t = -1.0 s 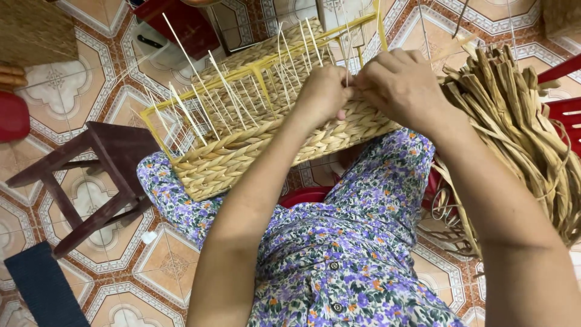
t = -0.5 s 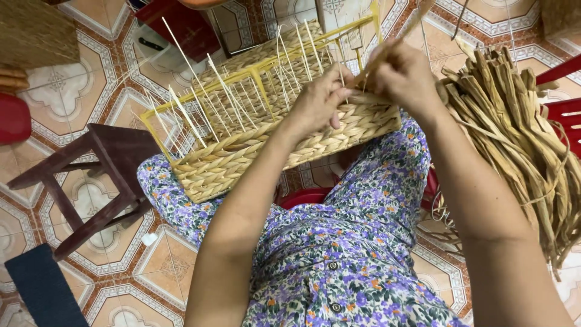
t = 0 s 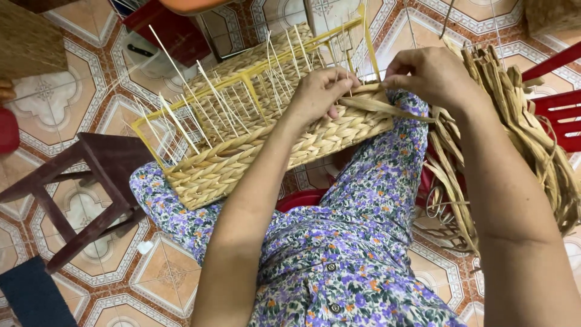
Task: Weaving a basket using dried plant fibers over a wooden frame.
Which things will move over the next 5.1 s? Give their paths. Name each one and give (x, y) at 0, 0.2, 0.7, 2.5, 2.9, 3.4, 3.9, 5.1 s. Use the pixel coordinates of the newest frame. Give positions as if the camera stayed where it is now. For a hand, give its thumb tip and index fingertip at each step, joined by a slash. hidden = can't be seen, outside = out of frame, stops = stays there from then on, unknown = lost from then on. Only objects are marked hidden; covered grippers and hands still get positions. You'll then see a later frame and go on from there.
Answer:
partly woven basket on yellow frame: (259, 123) (262, 122) (259, 118) (258, 112) (254, 114) stops
dried plant fiber strand: (399, 112) (399, 112) (378, 110) (407, 125) (367, 120) (385, 135) (370, 128) (414, 51)
long dried plant fiber strand: hidden hidden hidden hidden (456, 124) (447, 111) (447, 111) (455, 126)
left hand: (347, 88)/(354, 84) (337, 85)/(339, 78) (147, 178)/(147, 164) (285, 137)/(287, 127) (346, 104)/(343, 95) (344, 119)/(343, 117) (344, 99)/(346, 93) (343, 102)/(346, 95)
right hand: (385, 82)/(388, 74) (386, 85)/(389, 86) (385, 88)/(381, 87) (500, 78)/(506, 54) (369, 108)/(372, 101) (348, 111)/(353, 105) (378, 132)/(379, 125) (366, 74)/(363, 73)

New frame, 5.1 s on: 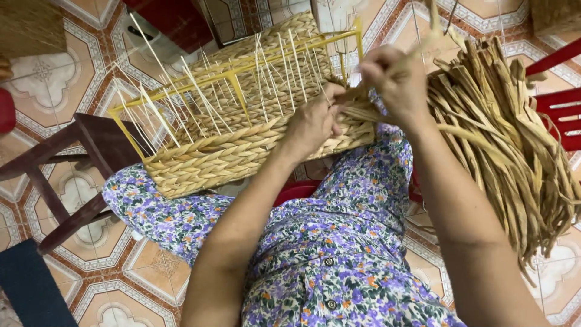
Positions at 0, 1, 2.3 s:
dried plant fiber strand: (413, 53) (385, 90) (418, 37)
long dried plant fiber strand: (454, 132) (413, 138) (374, 110)
left hand: (339, 103)/(343, 96) (329, 86)/(330, 82) (351, 89)/(354, 92)
right hand: (363, 75)/(360, 74) (400, 101)/(407, 91) (364, 78)/(357, 62)

